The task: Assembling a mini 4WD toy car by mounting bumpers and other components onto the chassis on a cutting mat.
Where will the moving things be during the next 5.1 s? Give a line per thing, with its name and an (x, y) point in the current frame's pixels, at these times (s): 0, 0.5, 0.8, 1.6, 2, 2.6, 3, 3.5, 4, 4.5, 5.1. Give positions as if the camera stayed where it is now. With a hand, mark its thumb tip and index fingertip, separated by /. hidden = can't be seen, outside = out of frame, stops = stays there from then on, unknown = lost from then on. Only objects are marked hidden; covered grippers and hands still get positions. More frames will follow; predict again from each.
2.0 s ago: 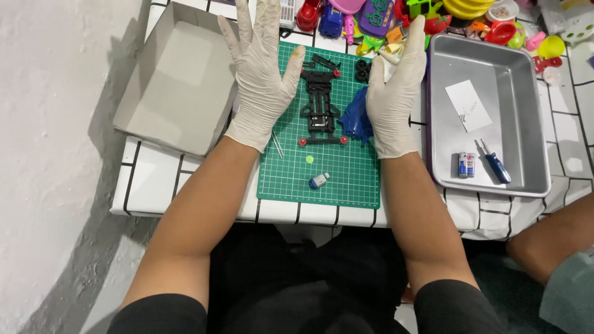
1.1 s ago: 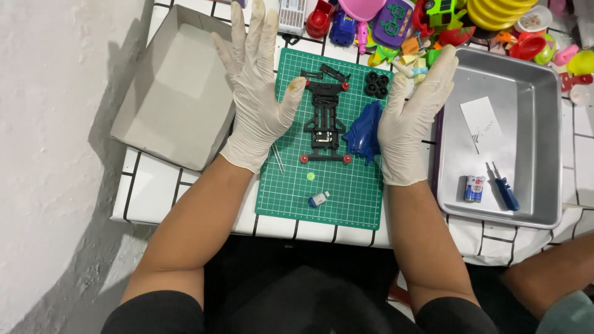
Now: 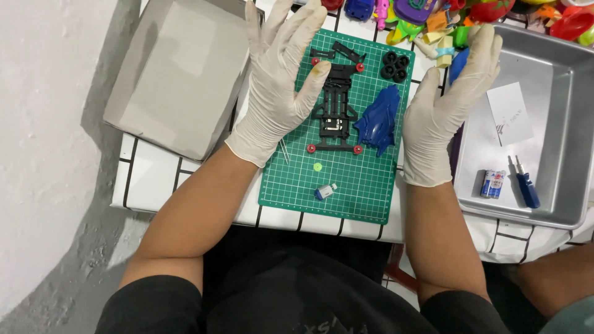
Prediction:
small silver and blue motor: (325, 192) (325, 192) (325, 192) (325, 192) (325, 192) (325, 192) (321, 193) (321, 190) (348, 88) (339, 107) (343, 105)
left hand: (328, 62)/(321, 11) (323, 58)/(322, 16) (317, 50)/(325, 23) (305, 48)/(315, 25) (310, 52)/(323, 32) (324, 61)/(334, 42) (326, 64)/(336, 46) (333, 73)/(336, 44) (325, 112)/(330, 74) (321, 133)/(320, 94) (324, 135)/(323, 95)
right hand: (440, 72)/(487, 38) (433, 74)/(469, 35) (433, 73)/(444, 41) (417, 72)/(409, 61) (400, 73)/(393, 71) (382, 114)/(369, 113) (327, 199)/(318, 187) (322, 194)/(318, 183) (354, 98)/(344, 82) (343, 113)/(337, 96) (344, 111)/(342, 96)

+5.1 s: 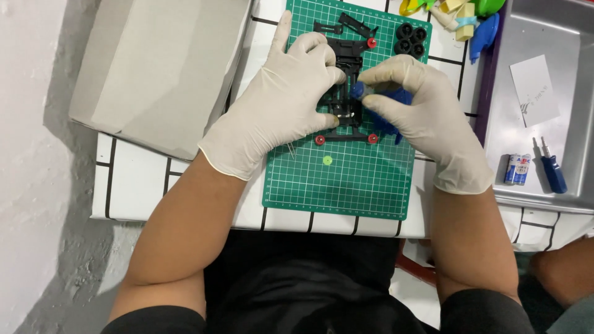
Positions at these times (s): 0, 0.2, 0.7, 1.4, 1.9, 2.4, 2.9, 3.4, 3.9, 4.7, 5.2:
small silver and blue motor: (359, 91) (352, 101) (347, 109) (347, 111) (348, 111) (345, 112) (342, 114) (348, 111) (346, 107) hidden hidden
black car chassis with red rollers: (347, 90) (346, 89) (348, 88) (349, 88) (350, 89) (349, 88) (350, 86) (354, 87) (354, 83) (364, 68) (364, 68)
left hand: (338, 127)/(334, 80) (340, 127)/(333, 86) (336, 133)/(329, 91) (337, 135)/(331, 84) (339, 133)/(330, 80) (339, 134)/(330, 80) (338, 135)/(332, 80) (340, 135)/(332, 90) (328, 123)/(335, 86) (335, 17)/outside (325, 11)/outside
right hand: (364, 99)/(361, 81) (355, 108)/(350, 92) (349, 113)/(345, 101) (350, 113)/(348, 106) (360, 113)/(357, 107) (356, 113)/(353, 107) (350, 115)/(348, 100) (360, 108)/(355, 105) (387, 76)/(371, 59) (331, 114)/(332, 96) (297, 166)/(293, 115)

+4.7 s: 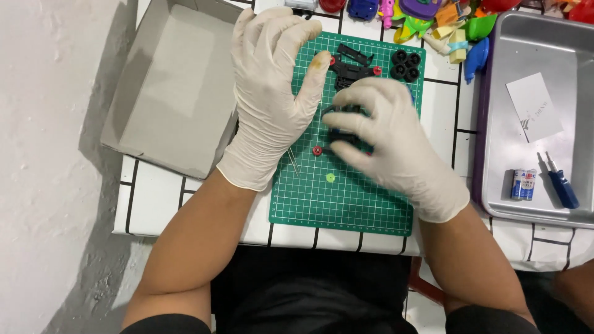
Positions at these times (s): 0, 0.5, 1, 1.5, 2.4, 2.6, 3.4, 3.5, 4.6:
thin metal axle: (295, 160) (295, 160) (293, 158) (295, 157) (297, 154) (299, 156) (298, 156) (298, 155) (401, 111)
left hand: (323, 52)/(316, 27) (313, 48)/(309, 19) (313, 45)/(310, 20) (316, 46)/(313, 23) (318, 47)/(314, 27) (316, 49)/(313, 27) (318, 47)/(314, 26) (318, 48)/(314, 27) (379, 92)/(381, 87)
right hand: (328, 135)/(326, 118) (300, 183)/(294, 136) (299, 180)/(298, 138) (297, 179)/(301, 132) (297, 176)/(307, 127) (299, 180)/(314, 136) (300, 175)/(316, 138) (299, 174)/(317, 138) (413, 111)/(353, 73)

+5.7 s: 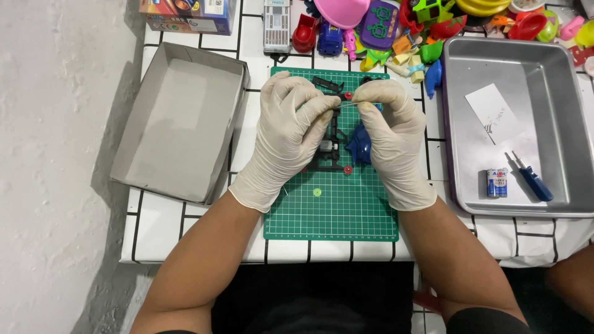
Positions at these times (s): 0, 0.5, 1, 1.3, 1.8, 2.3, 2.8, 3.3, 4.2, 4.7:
thin metal axle: (347, 104) (349, 104) (352, 101) (348, 97) (346, 100) (349, 100) (348, 102) (343, 105) (379, 91) (396, 69)
left hand: (329, 106)/(338, 99) (335, 107)/(333, 100) (329, 103)/(328, 103) (321, 100)/(321, 103) (330, 103)/(327, 93) (325, 102)/(326, 101) (329, 104)/(329, 102) (333, 107)/(333, 100) (329, 118)/(336, 92) (332, 116)/(337, 94)
right hand: (359, 99)/(359, 97) (372, 89)/(371, 96) (378, 87)/(375, 89) (369, 94)/(370, 81) (370, 91)/(367, 90) (366, 91)/(366, 90) (366, 93)/(366, 95) (357, 98)/(355, 97) (394, 77)/(396, 75) (398, 68)/(404, 62)

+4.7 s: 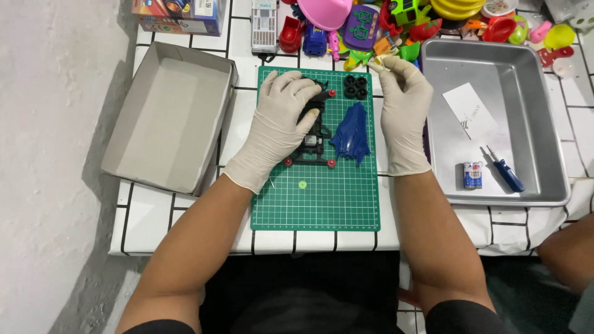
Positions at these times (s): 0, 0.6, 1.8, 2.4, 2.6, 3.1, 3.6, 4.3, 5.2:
thin metal axle: (375, 67) hidden (318, 108) (320, 108) (321, 108) (321, 108) (321, 111) (327, 82) (367, 71)
black toy wheel: (350, 92) (356, 93) (303, 101) (306, 100) (306, 99) (307, 100) (310, 105) (306, 97) (367, 77)
left hand: (316, 111)/(320, 90) (346, 91)/(347, 90) (314, 103)/(312, 85) (319, 109)/(317, 84) (319, 108)/(316, 82) (319, 109)/(319, 78) (322, 118)/(324, 85) (318, 104)/(313, 78) (309, 116)/(316, 82)
right hand: (376, 66)/(382, 59) (387, 75)/(385, 74) (323, 103)/(323, 103) (326, 107)/(325, 105) (327, 107)/(326, 104) (329, 105)/(326, 103) (331, 108)/(324, 109) (334, 95)/(343, 75) (367, 78)/(377, 78)

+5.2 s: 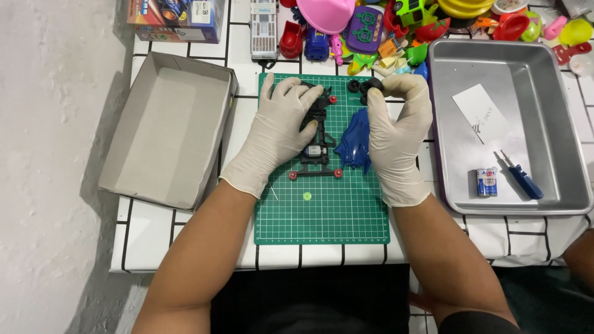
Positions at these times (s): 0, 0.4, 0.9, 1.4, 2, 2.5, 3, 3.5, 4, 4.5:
small silver and blue motor: (314, 150) (308, 157) (298, 156) (300, 155) (305, 133) (305, 130) (307, 134) (308, 136) (309, 139) (308, 143)
black car chassis with red rollers: (317, 135) (305, 141) (292, 143) (293, 147) (295, 131) (296, 131) (301, 137) (302, 139) (302, 142) (296, 136)
thin metal axle: (374, 79) (392, 73) (392, 73) (393, 70) (385, 69) (349, 119) (321, 158) stops
black toy wheel: (374, 85) (376, 84) (375, 84) (374, 85) (375, 84) (360, 90) (328, 178) (327, 178) (323, 176) (322, 175)
left hand: (313, 124)/(320, 88) (302, 130)/(306, 97) (283, 133)/(294, 93) (293, 143)/(300, 136) (292, 128)/(295, 119) (291, 128)/(290, 120) (298, 130)/(301, 114) (298, 133)/(305, 121) (298, 136)/(307, 122) (304, 171)/(304, 167)
right hand: (374, 85)/(385, 86) (376, 85)/(386, 85) (376, 85)/(386, 87) (374, 85)/(385, 86) (379, 83)/(386, 83) (364, 93)/(366, 80) (333, 178)/(326, 170) (333, 177)/(327, 171) (329, 174)/(324, 169) (327, 176)/(326, 172)

